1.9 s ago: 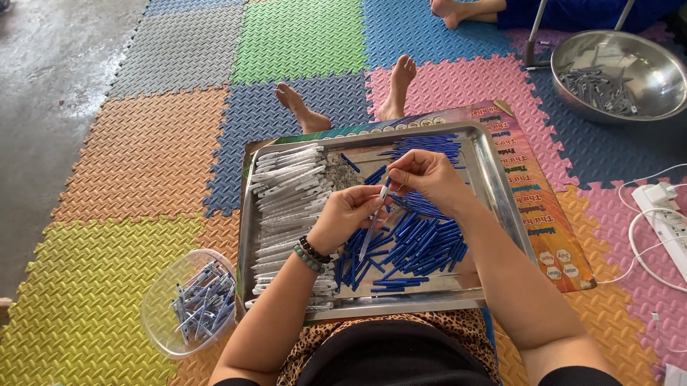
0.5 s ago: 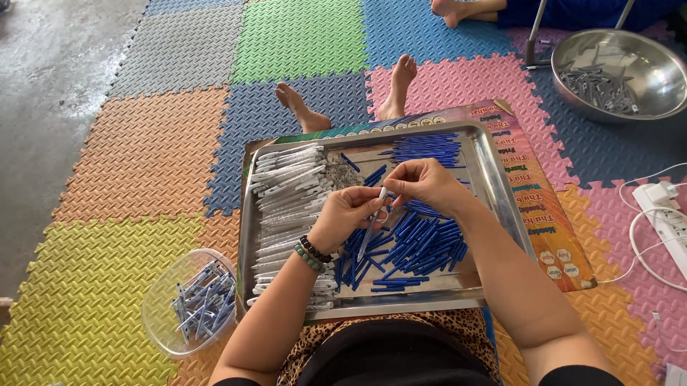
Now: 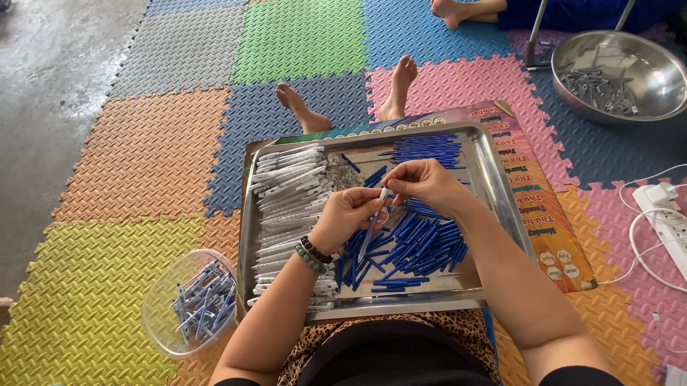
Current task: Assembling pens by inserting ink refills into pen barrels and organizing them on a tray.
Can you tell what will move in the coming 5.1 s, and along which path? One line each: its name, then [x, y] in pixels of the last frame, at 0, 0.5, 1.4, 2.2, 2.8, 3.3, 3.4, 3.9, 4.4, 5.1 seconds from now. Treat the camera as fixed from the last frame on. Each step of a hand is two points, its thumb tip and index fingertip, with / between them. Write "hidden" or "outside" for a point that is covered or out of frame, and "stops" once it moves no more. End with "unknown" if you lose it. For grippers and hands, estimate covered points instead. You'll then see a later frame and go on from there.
white pen barrel: [372, 223] [372, 222] [379, 216] [379, 219] [277, 169] hidden hidden hidden hidden hidden
white pen barrel: hidden hidden hidden hidden hidden hidden hidden [321, 212] [363, 215] [368, 226]
left hand: [378, 201]/[380, 192] [378, 200]/[381, 192] [379, 207]/[385, 186] [378, 209]/[385, 189] [287, 178]/[278, 149] [168, 269]/[153, 257] [183, 238]/[176, 225] [320, 221]/[325, 212] [366, 196]/[364, 184] [375, 206]/[376, 195]
right hand: [387, 185]/[385, 183] [387, 185]/[385, 184] [395, 172]/[394, 170] [396, 176]/[397, 177] [387, 185]/[389, 182] [396, 212]/[397, 209] [395, 208]/[398, 209] [391, 196]/[387, 188] [384, 190]/[382, 186] [380, 187]/[380, 183]

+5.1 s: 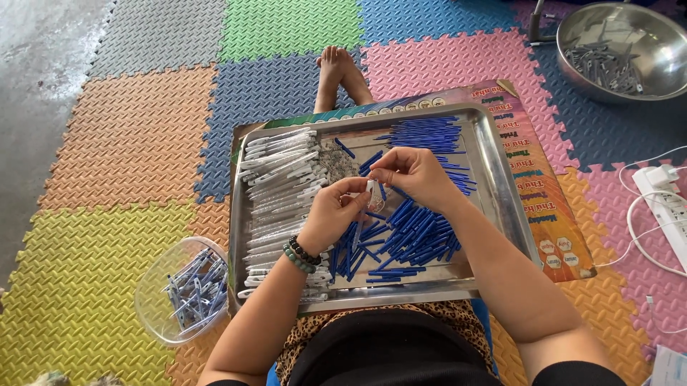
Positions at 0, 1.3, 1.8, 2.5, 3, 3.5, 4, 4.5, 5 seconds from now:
thin blue ink refill: hidden hidden [382, 166] [381, 186] hidden hidden hidden hidden hidden
left hand: [369, 194]/[370, 181] [362, 189]/[365, 169] [361, 186]/[365, 166] [371, 200]/[377, 183] [358, 184]/[349, 150] [361, 186]/[360, 163] [367, 189]/[362, 166] [367, 192]/[367, 169] [369, 193]/[371, 175]
right hand: [374, 173]/[374, 169] [417, 174]/[419, 175] [389, 166]/[382, 163] [382, 174]/[379, 173] [384, 184]/[387, 180] [378, 196]/[385, 193] [383, 168]/[373, 149] [376, 173]/[379, 154] [382, 158]/[382, 139]

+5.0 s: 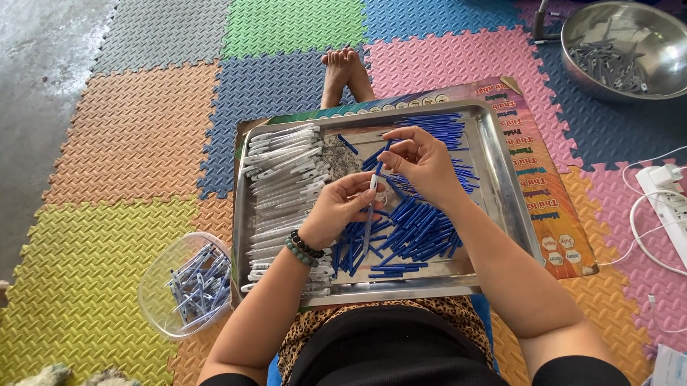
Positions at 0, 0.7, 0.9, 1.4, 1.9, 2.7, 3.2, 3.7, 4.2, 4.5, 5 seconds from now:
white pen barrel: [369, 213] [368, 212] [369, 213] [365, 211] [365, 211] [329, 193] [157, 227] hidden hidden hidden hidden
white pen barrel: hidden hidden hidden hidden hidden hidden hidden hidden hidden [319, 187] [350, 217]
left hand: [371, 191]/[373, 173] [370, 190]/[374, 176] [373, 192]/[377, 178] [368, 189]/[372, 177] [367, 187]/[372, 177] [325, 167]/[323, 141] [156, 219]/[148, 214] [337, 195]/[336, 182] [344, 189]/[339, 189] [344, 182]/[352, 172] [364, 194]/[360, 177]
right hand: [384, 156]/[385, 136] [384, 155]/[380, 144] [385, 155]/[383, 144] [379, 160]/[376, 156] [375, 170]/[374, 170] [389, 181]/[390, 181] [388, 187]/[388, 185] [383, 179]/[381, 174] [383, 174]/[375, 163] [377, 171]/[372, 161] [370, 172]/[373, 163]

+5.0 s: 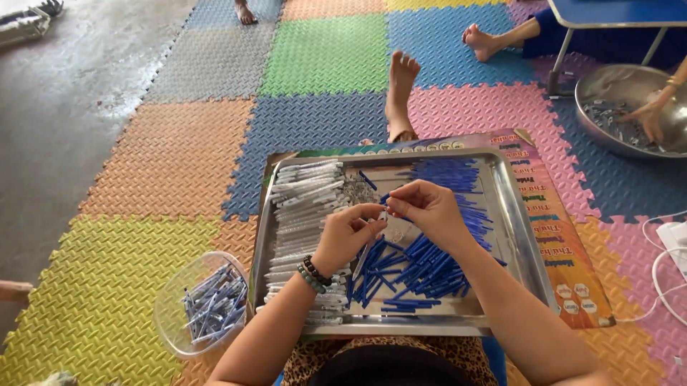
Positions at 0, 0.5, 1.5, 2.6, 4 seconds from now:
left hand: [384, 225]/[381, 208] [382, 220]/[383, 206] [378, 220]/[378, 205] [370, 220]/[374, 205] [376, 223]/[380, 199]
right hand: [391, 204]/[394, 196] [389, 205]/[394, 195] [394, 209]/[392, 206] [417, 223]/[418, 223] [402, 200]/[394, 193]

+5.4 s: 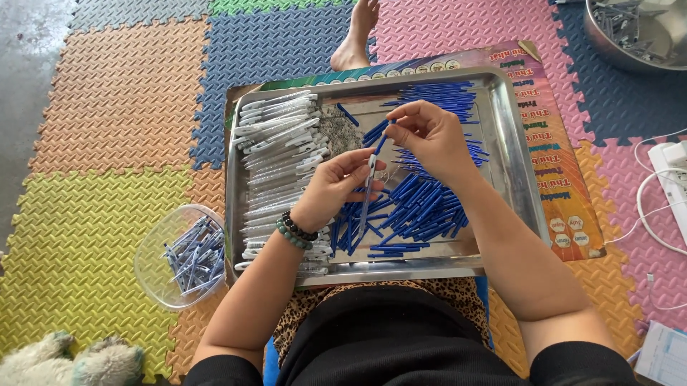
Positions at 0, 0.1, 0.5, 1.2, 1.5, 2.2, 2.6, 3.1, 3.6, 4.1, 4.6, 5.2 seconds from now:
white pen barrel: [366, 197] [367, 197] [369, 198] [367, 198] [366, 200] [300, 168] [174, 216] hidden hidden hidden hidden hidden
white pen barrel: hidden hidden hidden hidden hidden hidden hidden [292, 206] [325, 177] [368, 193] [364, 194] [361, 195]
short blue pen tube: [382, 139] [382, 140] [382, 146] [377, 156] hidden hidden hidden hidden hidden hidden hidden hidden
left hand: [366, 167]/[374, 149] [367, 166]/[376, 150] [369, 171]/[377, 153] [367, 170]/[372, 158] [367, 171]/[371, 161] [297, 156]/[295, 127] [174, 213]/[166, 203] [314, 210]/[315, 200] [329, 156]/[331, 143] [367, 166]/[367, 154] [364, 165]/[363, 153] [357, 162]/[363, 146]
right hand: [388, 131]/[389, 120] [388, 127]/[388, 117] [387, 132]/[387, 124] [379, 147]/[380, 150] [375, 154]/[375, 155] [388, 159]/[391, 158] [396, 173]/[400, 174] [392, 155]/[383, 148] [388, 141]/[387, 132] [379, 149]/[381, 139] [405, 146]/[406, 143] [419, 144]/[416, 146]

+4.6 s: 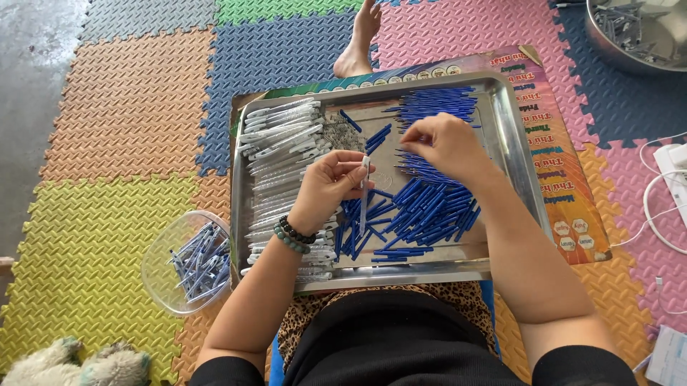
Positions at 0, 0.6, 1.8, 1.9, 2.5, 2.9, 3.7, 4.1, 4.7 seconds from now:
white pen barrel: [364, 195] [361, 196] [362, 200] [361, 199] [355, 185] [357, 189] [368, 204] stops
left hand: [364, 166]/[363, 155] [357, 164]/[362, 148] [369, 176]/[375, 156] [366, 171]/[371, 151] [348, 154]/[352, 136] [353, 160]/[357, 140] [369, 178]/[375, 162] stops
right hand: [404, 147]/[405, 145] [419, 146]/[416, 147] [386, 144]/[368, 128] [378, 147]/[362, 115] [388, 191]/[394, 187] [392, 163]/[386, 160] [389, 143]/[389, 128] [380, 148]/[383, 142] [375, 157]/[378, 158]

